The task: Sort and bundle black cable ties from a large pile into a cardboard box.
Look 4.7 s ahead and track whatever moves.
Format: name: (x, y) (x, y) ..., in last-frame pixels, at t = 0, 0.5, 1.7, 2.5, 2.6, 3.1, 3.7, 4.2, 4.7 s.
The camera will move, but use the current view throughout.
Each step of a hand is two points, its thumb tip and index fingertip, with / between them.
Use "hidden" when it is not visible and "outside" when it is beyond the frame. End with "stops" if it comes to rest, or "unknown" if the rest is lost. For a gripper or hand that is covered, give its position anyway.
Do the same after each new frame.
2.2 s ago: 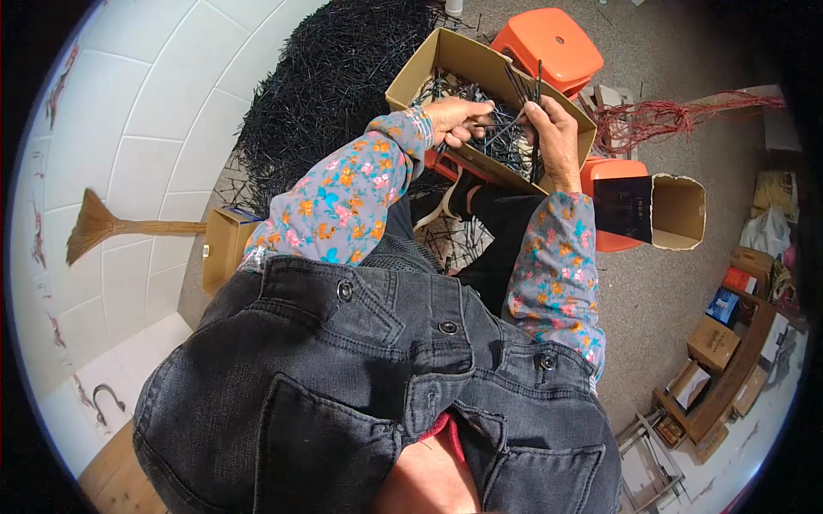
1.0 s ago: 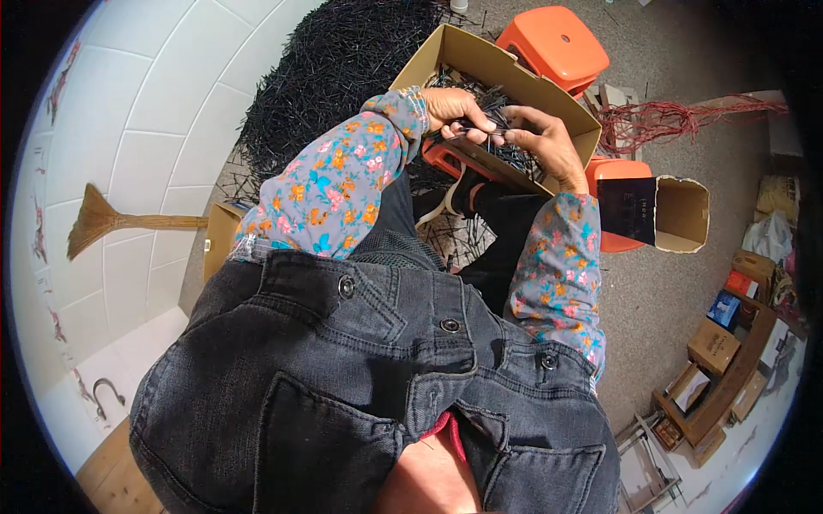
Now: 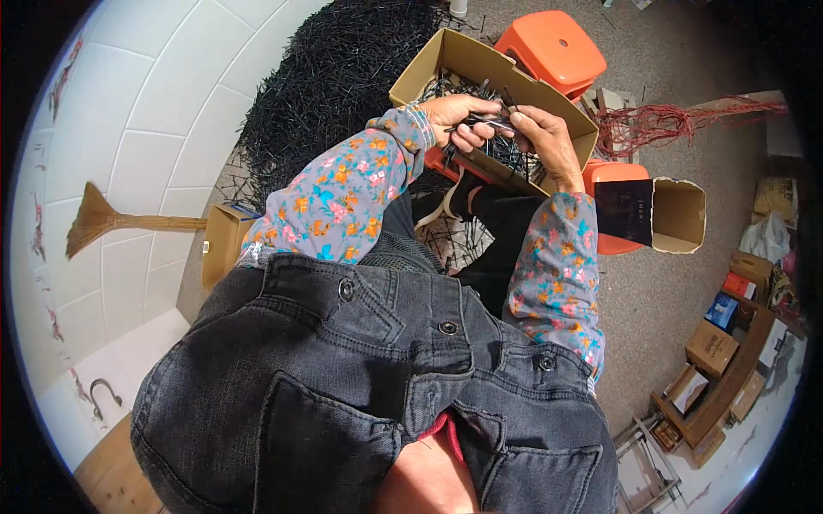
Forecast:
thick bundle of black cable ties: (473, 121) (471, 133) (460, 140) (435, 155) (433, 156) (428, 153) (403, 160) (392, 151) (392, 145)
small bunch of black cable ties: (509, 118) (506, 134) (501, 112) (483, 133) (482, 133) (470, 140) hidden hidden hidden
left hand: (502, 107)/(508, 136) (496, 132)/(492, 145) (491, 135)/(496, 142) (474, 142)/(467, 154) (474, 143)/(459, 153) (466, 142)/(456, 155) (430, 137)/(445, 149) (406, 128)/(418, 133) (404, 129)/(415, 134)
right hand: (516, 117)/(507, 114) (503, 140)/(495, 124) (512, 98)/(501, 92) (489, 121)/(484, 124) (486, 123)/(480, 127) (477, 124)/(467, 126) (494, 113)/(483, 106) (503, 146)/(521, 131) (517, 146)/(528, 136)

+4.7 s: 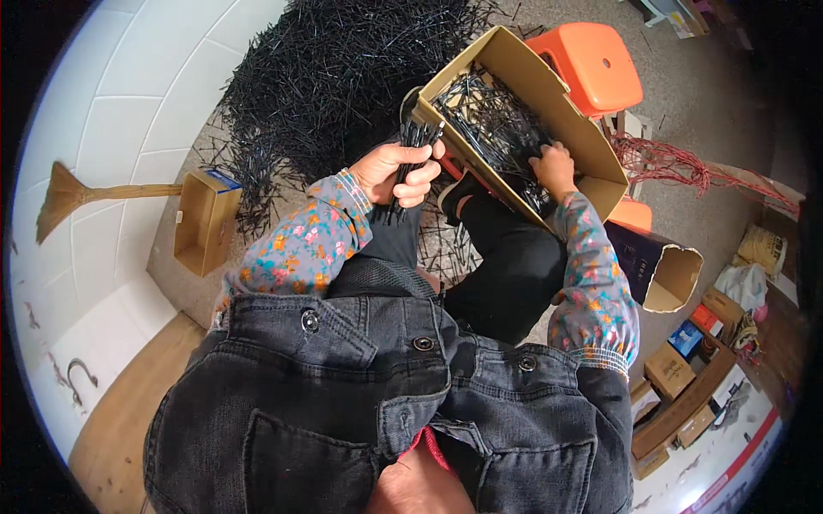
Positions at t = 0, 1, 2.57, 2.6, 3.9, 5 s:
thick bundle of black cable ties: (408, 164) (425, 159) (518, 118) (518, 119) (501, 129) (494, 128)
small bunch of black cable ties: hidden (596, 166) (557, 151) (557, 151) (601, 173) (584, 171)
left hand: (426, 146)/(438, 155) (458, 136)/(463, 145) (562, 137)/(553, 130) (562, 137)/(552, 130) (543, 126)/(540, 133) (537, 128)/(530, 132)
right hand: (532, 161)/(544, 152) (594, 175)/(587, 183) (545, 168)/(549, 160) (546, 168)/(548, 159) (606, 181)/(587, 175) (583, 177)/(567, 166)

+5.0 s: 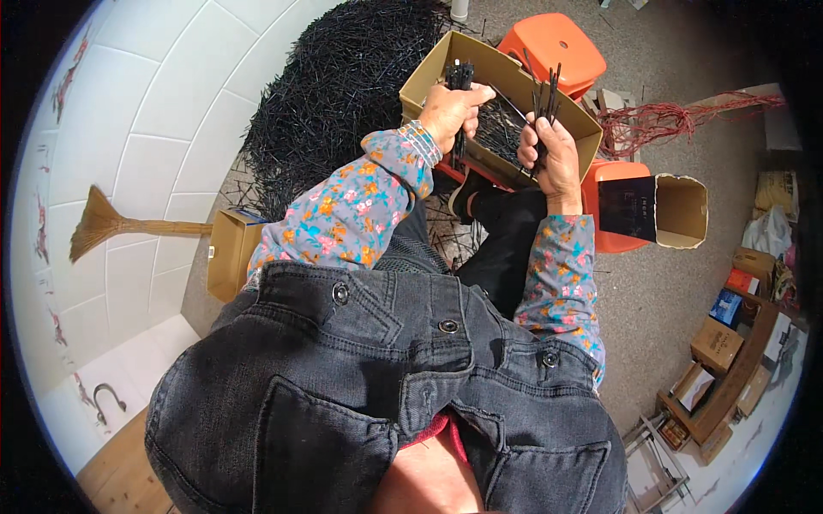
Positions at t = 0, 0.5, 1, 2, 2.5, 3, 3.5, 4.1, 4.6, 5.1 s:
thick bundle of black cable ties: (458, 100) (454, 131) (451, 146) (444, 146) (455, 127) (466, 114) (470, 141) (461, 118) (477, 128) (474, 126)
small bunch of black cable ties: (544, 116) (506, 135) (485, 135) (532, 146) (559, 127) (535, 120) (519, 136) (529, 125) (511, 129) (512, 126)
left hand: (490, 90)/(488, 96) (485, 95)/(492, 132) (494, 115)/(499, 167) (471, 143)/(483, 164) (479, 113)/(492, 116) (487, 88)/(498, 99) (503, 124)/(502, 141) (490, 110)/(481, 118) (508, 124)/(502, 126) (505, 115)/(497, 123)
right hand: (544, 120)/(528, 117) (519, 140)/(504, 144) (500, 150)/(502, 161) (546, 153)/(537, 151) (562, 126)/(554, 123) (537, 124)/(528, 119) (526, 130)/(519, 123) (539, 120)/(511, 122) (513, 126)/(494, 127) (515, 126)/(498, 140)

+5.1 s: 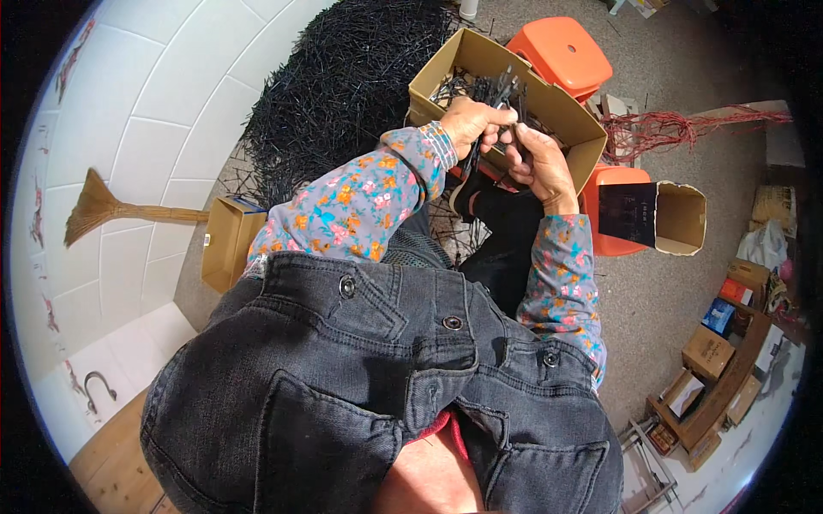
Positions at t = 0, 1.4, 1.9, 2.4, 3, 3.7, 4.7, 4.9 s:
thick bundle of black cable ties: (484, 123) (471, 143) (462, 130) (471, 145) (476, 127) (477, 119) (472, 122) (476, 131)
left hand: (514, 115)/(506, 122) (509, 140)/(495, 149) (490, 131)/(493, 139) (496, 141)/(503, 147) (489, 102)/(498, 103) (484, 93)/(488, 85) (475, 94)/(481, 89) (486, 101)/(494, 101)
right hand: (524, 126)/(507, 139) (508, 149)/(511, 163) (553, 122)/(541, 136) (573, 110)/(553, 111) (573, 124)/(533, 109) (521, 140)/(518, 137) (587, 147)/(584, 143) (576, 133)/(570, 125)

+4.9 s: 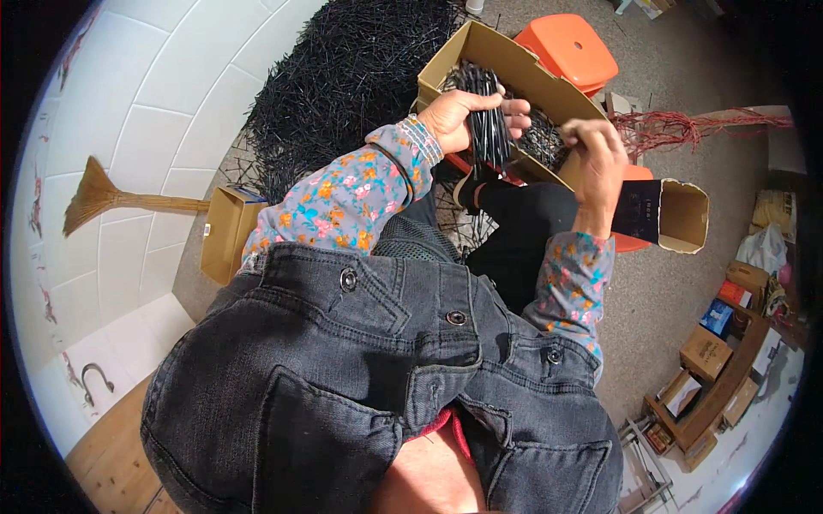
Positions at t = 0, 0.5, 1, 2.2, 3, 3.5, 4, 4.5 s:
thick bundle of black cable ties: (486, 122) (491, 143) (489, 116) (489, 132) (490, 121) (494, 129) (493, 136) (498, 155)
left hand: (497, 92)/(504, 92) (511, 120)/(522, 121) (496, 89)/(506, 80) (503, 107)/(513, 104) (502, 100)/(511, 92) (509, 107)/(519, 105) (521, 123)/(528, 129) (500, 123)/(516, 131)
right hand: (585, 127)/(579, 119) (527, 80)/(503, 86) (529, 150)/(521, 146) (553, 104)/(538, 110) (576, 136)/(529, 117) (547, 143)/(501, 122) (531, 149)/(476, 145) (527, 166)/(530, 151)

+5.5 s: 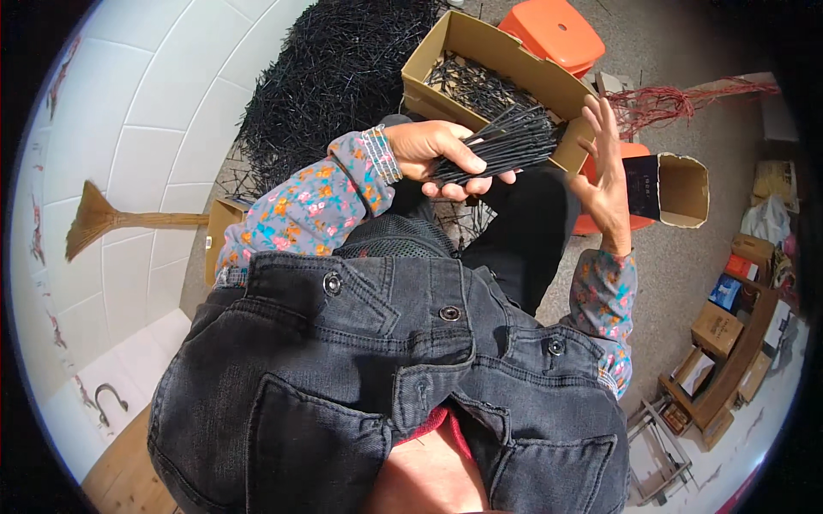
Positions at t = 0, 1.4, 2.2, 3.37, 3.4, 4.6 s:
thick bundle of black cable ties: (502, 144) (661, 194) (646, 193) hidden hidden hidden
left hand: (485, 169)/(507, 180) (398, 129)/(401, 113) (400, 127)/(398, 117) (417, 131)/(417, 127) stops
right hand: (572, 167)/(604, 102) (676, 208)/(676, 211) (646, 203)/(648, 202) (498, 127)/(506, 115) (498, 129)/(506, 116) (527, 95)/(525, 101)

